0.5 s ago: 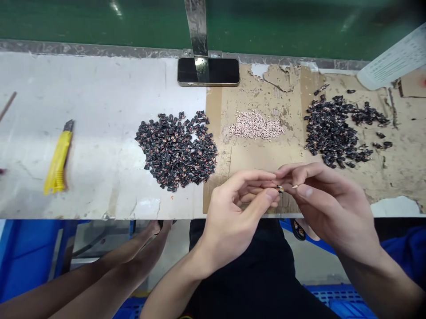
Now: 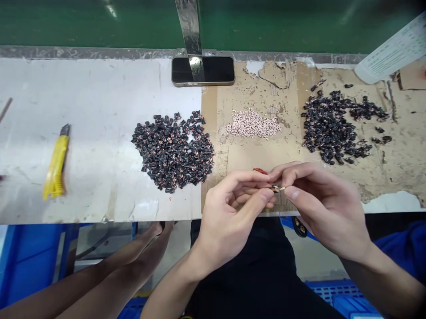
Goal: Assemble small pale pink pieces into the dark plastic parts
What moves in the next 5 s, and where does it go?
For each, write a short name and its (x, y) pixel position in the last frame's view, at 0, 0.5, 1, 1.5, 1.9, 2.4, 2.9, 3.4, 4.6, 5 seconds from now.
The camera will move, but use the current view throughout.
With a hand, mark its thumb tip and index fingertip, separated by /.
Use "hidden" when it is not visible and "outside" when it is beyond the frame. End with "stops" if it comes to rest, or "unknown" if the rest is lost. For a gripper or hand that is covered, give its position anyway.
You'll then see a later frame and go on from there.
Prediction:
small dark plastic part: (274, 189) (274, 190) (276, 190) (281, 196) (271, 191) (309, 132) hidden hidden hidden hidden
small dark plastic part: hidden hidden hidden hidden hidden hidden hidden (184, 146) (214, 142) hidden
left hand: (273, 190)/(271, 183) (272, 191)/(269, 185) (273, 189)/(266, 182) (271, 200)/(269, 183) (276, 194)/(257, 178) (182, 136)/(188, 135) (175, 139)/(180, 140) (189, 150)/(185, 133) (222, 144)/(224, 136) (264, 127)/(267, 127)
right hand: (280, 188)/(285, 195) (276, 188)/(278, 195) (269, 198)/(280, 182) (271, 204)/(287, 182) (271, 197)/(268, 199) (319, 128)/(317, 129) (249, 126)/(245, 122) (254, 120)/(245, 123) (263, 116)/(269, 115) (266, 122)/(276, 112)

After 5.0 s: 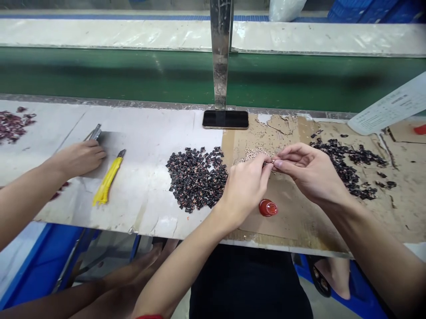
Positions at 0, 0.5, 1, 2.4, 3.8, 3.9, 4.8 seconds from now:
left hand: (271, 166)/(273, 165) (271, 161)/(276, 165) (268, 161)/(272, 166) (266, 155)/(263, 158) (254, 158)/(252, 156) (251, 163)/(246, 164) (289, 228)/(293, 219)
right hand: (273, 164)/(280, 156) (272, 165)/(280, 155) (272, 161)/(273, 160) (270, 155)/(267, 154) (271, 166)/(267, 164) (269, 168)/(264, 169) (307, 230)/(314, 213)

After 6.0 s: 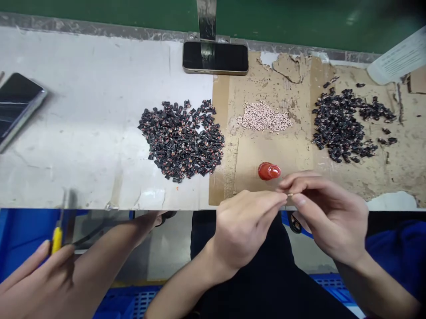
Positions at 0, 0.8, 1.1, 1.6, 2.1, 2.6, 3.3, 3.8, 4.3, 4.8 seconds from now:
small dark plastic part: hidden (250, 177) (271, 178) (286, 181) (288, 181) (298, 176) (309, 145) hidden hidden hidden
tiny pale pink piece: (290, 195) (276, 176) (297, 179) (294, 181) (293, 183) (303, 175) hidden hidden hidden hidden
left hand: (284, 201)/(289, 200) (250, 182)/(256, 173) (268, 181)/(273, 173) (280, 183)/(280, 173) (284, 183)/(285, 176) (303, 173)/(288, 169) (250, 149)/(242, 127) (207, 133)/(213, 136) (213, 130)/(222, 118) (227, 147)/(215, 150)
right hand: (287, 194)/(287, 198) (282, 179)/(279, 178) (297, 180)/(296, 179) (293, 182)/(294, 184) (292, 185)/(296, 186) (290, 185)/(314, 163) (311, 147)/(315, 138) (314, 122)/(309, 120) (265, 119)/(257, 123) (272, 114)/(259, 117)

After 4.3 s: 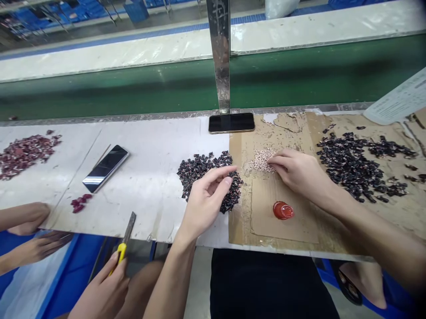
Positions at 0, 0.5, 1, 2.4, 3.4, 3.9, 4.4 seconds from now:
small dark plastic part: hidden (238, 187) hidden hidden hidden hidden (257, 212)
tiny pale pink piece: hidden hidden hidden (291, 199) (292, 212) (300, 230) (293, 216)
left hand: (231, 178)/(237, 169) (241, 192)/(232, 194) (280, 198)/(281, 194) (286, 207)/(297, 205) (288, 214)/(290, 215) (297, 231)/(302, 235) (261, 216)/(259, 208)
right hand: (274, 163)/(268, 165) (278, 160)/(268, 161) (300, 179)/(306, 171) (287, 203)/(305, 195) (288, 213)/(290, 214) (299, 231)/(299, 233) (297, 218)/(298, 217)

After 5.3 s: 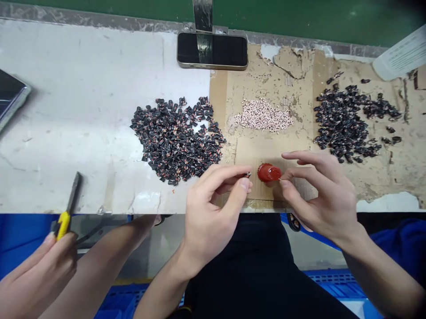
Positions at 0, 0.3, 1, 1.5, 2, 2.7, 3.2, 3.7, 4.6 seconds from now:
small dark plastic part: (247, 175) (272, 181) (281, 186) (283, 185) (293, 187) (329, 127) hidden hidden hidden
tiny pale pink piece: (279, 180) (305, 182) (290, 185) (287, 186) (296, 185) hidden hidden hidden hidden
left hand: (245, 181)/(254, 171) (268, 184)/(275, 173) (277, 188)/(282, 178) (280, 187)/(281, 184) (288, 184)/(283, 182) (241, 142)/(240, 121) (220, 138)/(226, 140) (221, 140)/(218, 132) (294, 180)/(317, 167)
right hand: (283, 181)/(284, 181) (303, 179)/(304, 186) (285, 184)/(289, 190) (284, 185)/(289, 191) (279, 193)/(306, 178) (329, 134)/(331, 126) (304, 114)/(299, 111) (260, 114)/(251, 122) (300, 169)/(313, 150)

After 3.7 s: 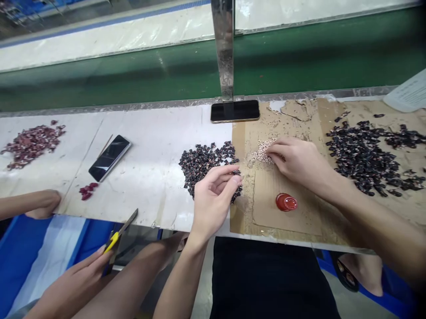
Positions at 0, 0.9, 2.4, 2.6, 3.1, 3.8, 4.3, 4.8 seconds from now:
small dark plastic part: hidden hidden hidden hidden (287, 209) (296, 214) (296, 217) (300, 211)
tiny pale pink piece: hidden (301, 196) (295, 208) (293, 208) (312, 210) (302, 213) (299, 216) (304, 211)
left hand: (240, 176)/(238, 170) (296, 209)/(311, 200) (251, 207)/(259, 196) (250, 206)/(255, 192) (283, 211)/(290, 206) (292, 215)/(302, 212) (291, 216)/(303, 215) (296, 211)/(305, 209)
right hand: (272, 152)/(266, 157) (298, 200)/(307, 186) (303, 210)/(301, 210) (299, 208)/(298, 208) (309, 209)/(310, 212) (302, 213)/(304, 218) (300, 217)/(301, 221) (302, 213)/(303, 211)

